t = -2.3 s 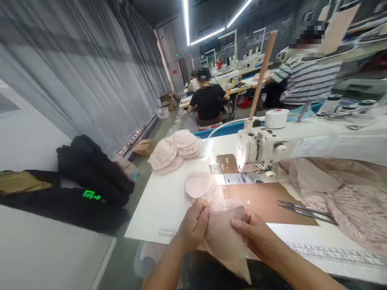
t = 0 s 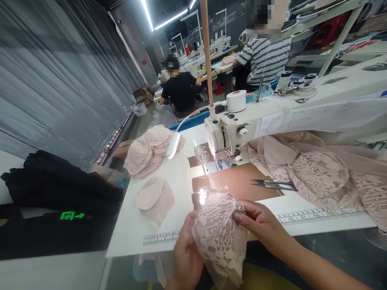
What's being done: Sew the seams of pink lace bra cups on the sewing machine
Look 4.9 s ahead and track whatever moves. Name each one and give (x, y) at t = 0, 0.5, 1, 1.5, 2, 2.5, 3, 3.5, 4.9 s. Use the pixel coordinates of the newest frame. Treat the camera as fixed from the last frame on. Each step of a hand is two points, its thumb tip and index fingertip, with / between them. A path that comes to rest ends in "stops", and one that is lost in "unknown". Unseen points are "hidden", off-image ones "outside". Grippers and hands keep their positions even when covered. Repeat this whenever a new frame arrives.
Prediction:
pink lace bra cup: (221, 234) (228, 230) (235, 230) (229, 217) (231, 217) (231, 219) (233, 221) hidden (204, 172)
left hand: (198, 223)/(202, 218) (223, 237)/(220, 219) (217, 231)/(213, 206) (221, 212)/(217, 211) (220, 206)/(214, 208) (219, 202)/(216, 211) (223, 201)/(221, 211) (182, 168)/(182, 177) (219, 172)/(224, 169)
right hand: (234, 209)/(232, 221) (224, 215)/(233, 221) (223, 220)/(225, 226) (220, 197)/(231, 208) (220, 196)/(223, 204) (221, 200)/(222, 205) (223, 196)/(230, 204) (246, 173)/(243, 178) (235, 174)/(223, 172)

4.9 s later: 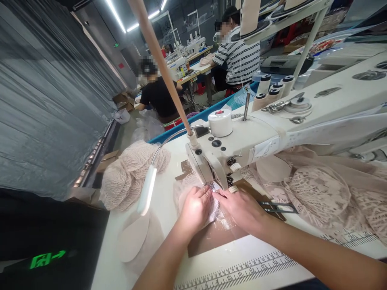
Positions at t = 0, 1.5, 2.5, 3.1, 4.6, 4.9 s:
pink lace bra cup: (195, 198) (214, 235) (214, 238) (218, 235) (203, 221) (202, 219)
left hand: (211, 198)/(216, 192) (206, 211)/(210, 204) (207, 197)/(197, 198) (214, 211)/(216, 197) (210, 221)/(212, 225) (215, 225)/(223, 223)
right hand: (229, 198)/(215, 194) (230, 208)/(232, 218) (232, 205)/(231, 215) (236, 203)/(235, 213) (237, 217)/(227, 220) (249, 228)/(231, 226)

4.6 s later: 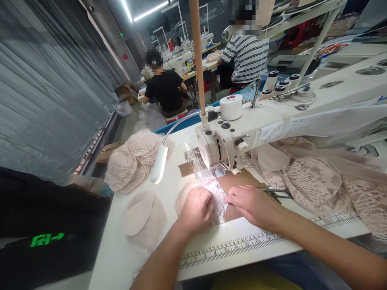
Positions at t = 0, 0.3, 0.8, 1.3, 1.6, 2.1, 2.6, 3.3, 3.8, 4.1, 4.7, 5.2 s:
pink lace bra cup: (204, 202) (204, 200) (203, 199) (202, 199) (201, 198) (201, 195) (196, 184) (189, 177) (188, 176) (188, 175) (206, 201) (206, 199)
left hand: (211, 201)/(214, 205) (217, 205)/(224, 204) (217, 209)/(226, 202) (217, 209)/(228, 200) (214, 209)/(223, 193) (212, 208)/(219, 190) (204, 189)/(214, 177) (208, 181)/(216, 177) (207, 181)/(214, 175) (202, 181)/(211, 173) (212, 191)/(216, 187) (212, 192)/(217, 181)
right hand: (237, 199)/(227, 203) (247, 209)/(230, 207) (245, 208)/(229, 207) (243, 202)/(229, 202) (244, 202)/(231, 204) (241, 200)/(234, 206) (231, 188)/(224, 192) (230, 184)/(217, 182) (228, 182)/(216, 182) (228, 182)/(216, 182) (229, 179)/(219, 182) (229, 183)/(219, 184)

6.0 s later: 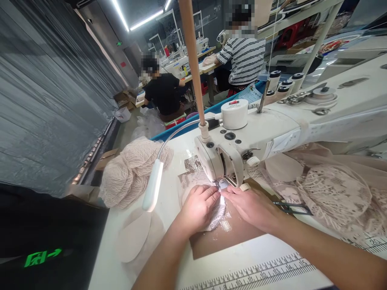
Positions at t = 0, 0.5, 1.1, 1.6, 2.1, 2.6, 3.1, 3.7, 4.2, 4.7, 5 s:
pink lace bra cup: (204, 203) (202, 199) (198, 194) (199, 196) (200, 197) (198, 195) (200, 197) (197, 197) (197, 197) (197, 195) (196, 193)
left hand: (214, 204)/(222, 194) (215, 200)/(219, 189) (217, 211)/(215, 204) (209, 207)/(213, 212) (220, 222)/(213, 223) (216, 204)/(222, 198) (219, 208)/(224, 200) (218, 205)/(220, 195) (221, 210)/(224, 205) (220, 201)/(222, 193) (221, 213)/(220, 193)
right hand: (234, 197)/(223, 197) (233, 197)/(222, 196) (234, 195)/(223, 197) (231, 198)/(227, 204) (230, 202)/(228, 210) (232, 203)/(224, 206) (240, 207)/(227, 207) (236, 197)/(221, 193) (234, 200)/(224, 204) (235, 202)/(224, 201) (236, 196)/(222, 193)

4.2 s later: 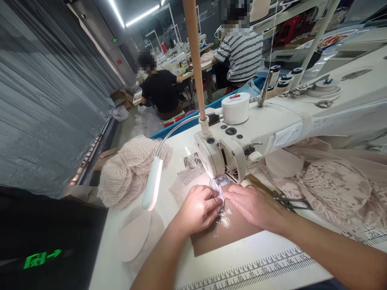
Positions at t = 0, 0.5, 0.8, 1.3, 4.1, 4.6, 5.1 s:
pink lace bra cup: (197, 195) (198, 192) (196, 191) (196, 192) hidden hidden (219, 221)
left hand: (221, 207)/(224, 202) (220, 198)/(222, 190) (221, 210)/(220, 190) (222, 206)/(219, 202) unknown
right hand: (234, 197)/(225, 201) (236, 199)/(225, 198) (236, 193)/(222, 189) (224, 191)/(225, 198) unknown

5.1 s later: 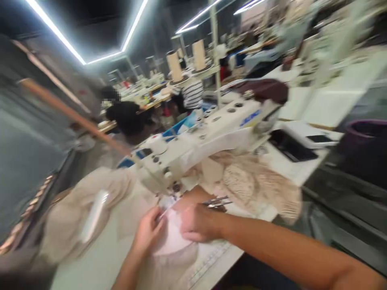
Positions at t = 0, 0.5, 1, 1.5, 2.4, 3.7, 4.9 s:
pink lace bra cup: (171, 238) (173, 243) (175, 241) (175, 235) (168, 233) (161, 230) (160, 221)
right hand: (182, 239)/(190, 238) (181, 219)/(183, 223) (183, 214)/(177, 212) (183, 209)/(179, 209) (185, 210)/(185, 219) (186, 208)/(177, 208) (185, 207)/(177, 210)

